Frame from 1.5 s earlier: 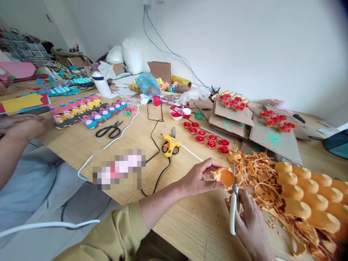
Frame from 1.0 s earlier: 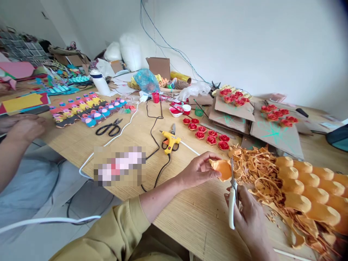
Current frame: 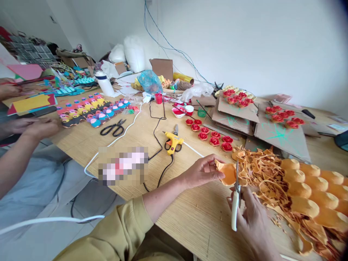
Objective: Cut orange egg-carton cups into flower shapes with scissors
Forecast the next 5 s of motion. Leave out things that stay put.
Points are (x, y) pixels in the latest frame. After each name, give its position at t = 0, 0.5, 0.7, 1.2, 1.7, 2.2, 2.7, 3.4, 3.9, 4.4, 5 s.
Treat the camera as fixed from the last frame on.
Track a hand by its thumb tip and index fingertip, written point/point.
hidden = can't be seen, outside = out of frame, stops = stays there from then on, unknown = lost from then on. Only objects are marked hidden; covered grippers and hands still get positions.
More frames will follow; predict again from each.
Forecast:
orange egg-carton cup: (227, 173) (225, 172) (225, 171) (227, 168) (222, 165) (224, 171) (224, 171) (226, 167) (228, 170) (227, 166) (229, 171)
left hand: (226, 178)/(224, 167) (223, 171)/(222, 166) (222, 170)/(222, 166) (226, 181)/(226, 160) (230, 181)/(227, 162) (228, 186)/(230, 166) (227, 185)/(226, 163) (228, 179)/(225, 163) (230, 181)/(226, 166) (227, 175)/(223, 161) (229, 181)/(226, 166)
right hand: (228, 198)/(232, 195) (228, 198)/(231, 199) (228, 198)/(231, 201) (229, 195)/(236, 204) (229, 195)/(237, 202) (228, 193)/(234, 196) (231, 195)/(237, 202) (229, 194)/(236, 203) (229, 195)/(237, 204) (229, 194)/(233, 203) (230, 192)/(233, 201)

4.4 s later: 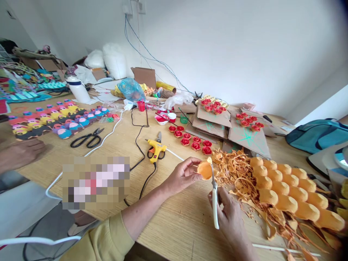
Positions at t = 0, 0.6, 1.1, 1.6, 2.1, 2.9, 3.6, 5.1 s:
orange egg-carton cup: (205, 170) (207, 174) (205, 168) (199, 162) (201, 169) (202, 174) stops
left hand: (204, 178)/(202, 165) (207, 184)/(204, 170) (203, 173)/(203, 163) (193, 162)/(198, 157) (200, 168)/(201, 164) (201, 171)/(203, 168) (206, 185)/(202, 166) (204, 180)/(202, 168)

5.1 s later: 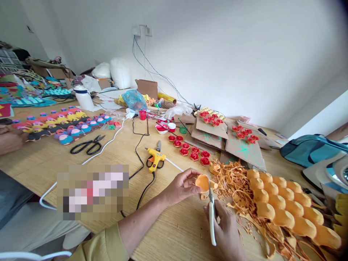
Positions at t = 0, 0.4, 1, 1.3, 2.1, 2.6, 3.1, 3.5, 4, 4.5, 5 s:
orange egg-carton cup: (202, 183) (204, 188) (202, 184) (201, 181) (205, 181) (201, 176) (185, 181) (192, 173) (184, 177) (202, 171) (182, 177)
white-handled scissors: (211, 206) (212, 206) (212, 206) (211, 206) (214, 203) (207, 199) (190, 202) (195, 195) (190, 198) (208, 192) (189, 197)
left hand: (203, 191)/(201, 178) (203, 196)/(201, 182) (200, 186)/(200, 180) (196, 176)/(201, 180) (179, 165)/(189, 168) (172, 167)/(180, 166) (175, 164)/(183, 165) (178, 164)/(186, 168) (174, 164)/(181, 165) (178, 163)/(184, 165) (171, 161)/(177, 163)
right hand: (204, 207)/(212, 220) (205, 206)/(210, 217) (205, 208)/(212, 220) (204, 208)/(213, 221) (207, 206)/(213, 219) (198, 203)/(200, 214) (177, 210)/(182, 210) (181, 201)/(185, 205) (177, 205)/(184, 208) (194, 197)/(199, 202) (179, 205)/(185, 207)

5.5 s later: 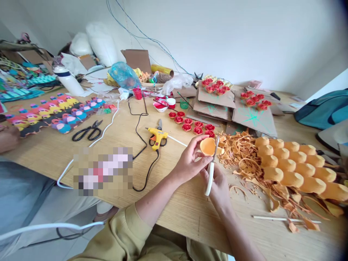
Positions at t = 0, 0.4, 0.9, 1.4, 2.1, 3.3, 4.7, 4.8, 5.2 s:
orange egg-carton cup: (208, 146) (211, 149) (210, 148) (207, 145) (201, 142) (202, 142) (190, 136) stops
white-handled scissors: (212, 164) (214, 164) (214, 165) (215, 166) (218, 165) (215, 168) (237, 189) (226, 188) (218, 156)
left hand: (215, 158)/(209, 137) (215, 160)/(213, 139) (214, 158)/(211, 139) (209, 152)/(207, 139) (199, 143)/(203, 138) (199, 141)/(203, 141) (188, 134)/(190, 136) (189, 135)/(191, 136) (194, 138)/(193, 131)
right hand: (200, 168)/(203, 172) (204, 167)/(204, 168) (207, 167)/(208, 176) (212, 167)/(203, 176) (221, 165)/(204, 167) (229, 164)/(198, 172) (231, 191)/(241, 203) (227, 191)/(237, 201) (212, 158)/(218, 167)

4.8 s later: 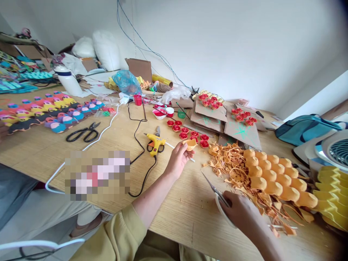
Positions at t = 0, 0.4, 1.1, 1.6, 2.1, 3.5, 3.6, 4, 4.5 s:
orange egg-carton cup: (189, 144) (191, 145) (199, 151) (202, 154) (203, 155) (199, 150) (199, 150) (199, 148) (204, 154)
white-handled scissors: (219, 196) (212, 164) (207, 170) stops
left hand: (189, 143)/(189, 145) (193, 147)/(191, 141) (201, 156)/(199, 145) (207, 163)/(203, 148) (208, 164)/(204, 150) (198, 150)/(199, 147) (198, 151)/(199, 147) (201, 155)/(196, 143) (205, 162)/(204, 149)
right hand: (220, 199)/(228, 209) (208, 166)/(212, 175) (203, 173)/(206, 175) (204, 172)/(210, 177) (206, 173)/(210, 175) (205, 173)/(204, 176) stops

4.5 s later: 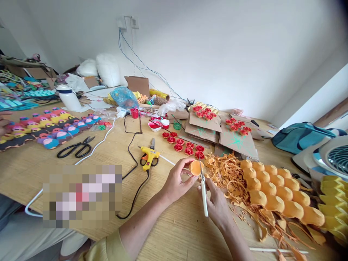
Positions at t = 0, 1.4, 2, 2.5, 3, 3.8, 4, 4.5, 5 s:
orange egg-carton cup: (196, 167) (192, 166) (191, 168) (186, 163) (185, 166) (179, 161) (179, 161) (174, 157) (177, 160)
white-handled scissors: (203, 186) (203, 185) (204, 187) (210, 183) (214, 184) (216, 185) (216, 185) (197, 198) (211, 195)
left hand: (198, 176)/(196, 162) (192, 169)/(191, 162) (189, 166)/(193, 163) (181, 161)/(185, 158) (194, 174)/(189, 160) (186, 168)/(182, 154) (185, 168)/(181, 154) (181, 163)/(176, 152) (183, 165)/(178, 153)
right hand: (199, 187)/(201, 191) (198, 189)/(206, 197) (198, 191)/(207, 199) (201, 193)/(205, 193) (212, 182)/(207, 189) (221, 182)/(207, 193) (214, 182)/(208, 195) (196, 200)/(204, 213) (209, 196)/(217, 208)

